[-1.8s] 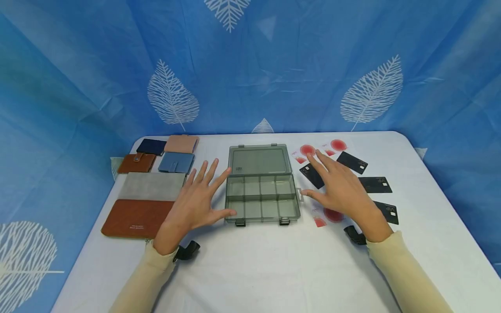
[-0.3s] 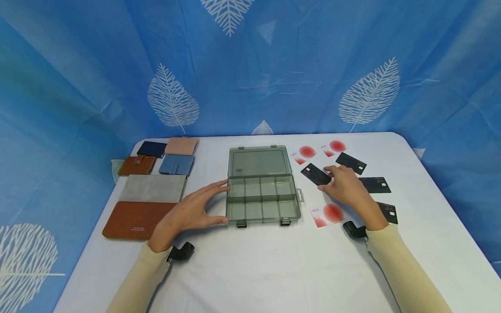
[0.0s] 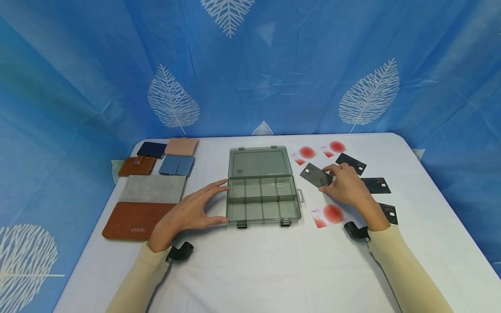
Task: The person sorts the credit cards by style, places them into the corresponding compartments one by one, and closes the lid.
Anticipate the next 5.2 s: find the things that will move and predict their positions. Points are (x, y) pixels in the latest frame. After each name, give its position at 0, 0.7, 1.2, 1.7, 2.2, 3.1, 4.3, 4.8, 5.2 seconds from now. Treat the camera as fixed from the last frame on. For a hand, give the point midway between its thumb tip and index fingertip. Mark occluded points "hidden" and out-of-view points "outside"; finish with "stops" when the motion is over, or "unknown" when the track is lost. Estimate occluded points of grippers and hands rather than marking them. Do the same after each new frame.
black credit card: (316, 176) (309, 166) (280, 171) (259, 184) (253, 189) (245, 191) stops
right hand: (325, 181) (320, 164) (290, 167) (266, 180) (261, 185) (254, 192) (274, 184) (306, 181) (332, 185)

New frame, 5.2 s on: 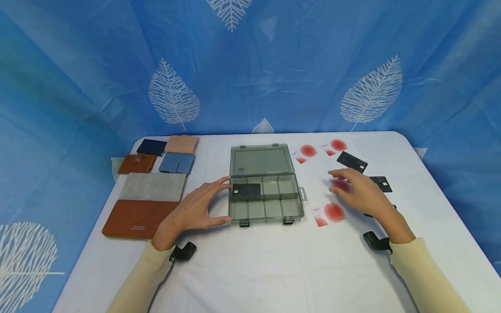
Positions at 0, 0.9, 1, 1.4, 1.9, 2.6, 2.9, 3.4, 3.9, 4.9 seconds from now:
red and white card: (341, 186) (341, 186) (345, 186) (346, 184) (342, 183) (304, 179) (282, 185) (262, 202) (252, 212) (245, 209)
right hand: (334, 183) (355, 190) (355, 190) (356, 190) (356, 182) (317, 176) (294, 181) (273, 197) (263, 208) (255, 212)

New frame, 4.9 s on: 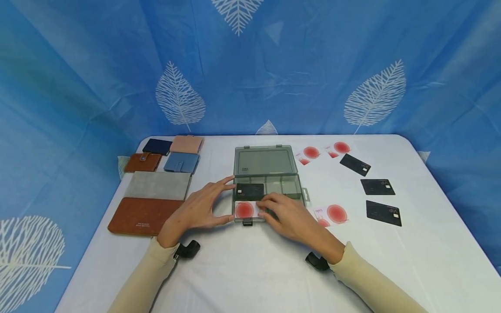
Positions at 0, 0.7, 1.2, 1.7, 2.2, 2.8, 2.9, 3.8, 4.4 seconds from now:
red and white card: (308, 155) (308, 155) (308, 155) (308, 155) (309, 156) (316, 162) (318, 160) (316, 164) (292, 180)
right hand: (259, 212) (263, 211) (300, 171) (310, 156) (313, 155) (325, 162) (326, 162) (326, 161) (302, 177)

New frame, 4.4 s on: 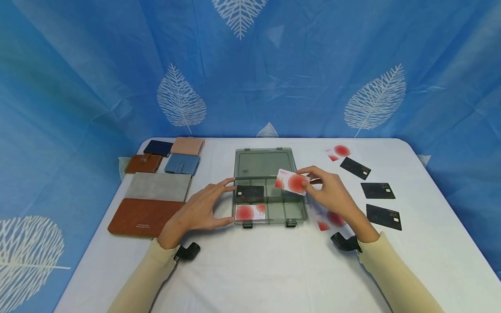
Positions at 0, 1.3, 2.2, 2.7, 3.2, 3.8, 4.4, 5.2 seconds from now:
red and white card: (292, 182) (257, 211) (250, 211) stops
red and white card: (330, 220) (330, 220) (330, 220) (330, 220) (330, 220) (331, 217) (335, 215) (301, 202)
right hand: (301, 179) (267, 210) (263, 219) (270, 214) (329, 207) (339, 220) (345, 211) (313, 198)

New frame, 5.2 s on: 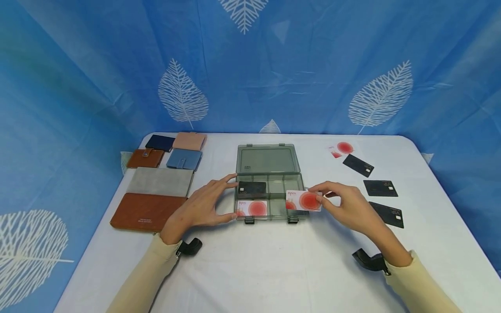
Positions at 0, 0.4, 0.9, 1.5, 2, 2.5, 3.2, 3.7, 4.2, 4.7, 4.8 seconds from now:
red and white card: (304, 201) (277, 202) (262, 207) (251, 208) stops
right hand: (315, 197) (289, 198) (270, 203) (263, 208) (264, 210) (265, 213) (321, 162) (345, 148) (343, 148) (349, 147) (350, 145)

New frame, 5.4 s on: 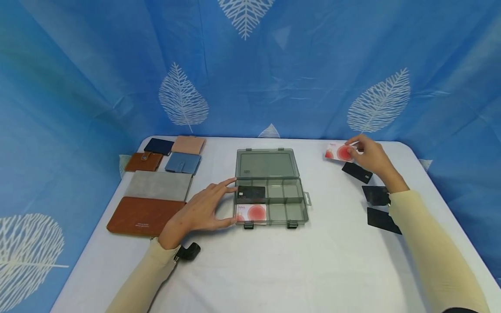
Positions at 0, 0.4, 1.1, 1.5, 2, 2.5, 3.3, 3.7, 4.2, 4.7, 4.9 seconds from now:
red and white card: (339, 152) (317, 167) (274, 202) (259, 214) (254, 213) stops
right hand: (350, 147) (327, 163) (281, 197) (268, 212) (264, 212) (262, 216) (267, 209) (296, 177) (334, 163) (356, 165) (365, 168)

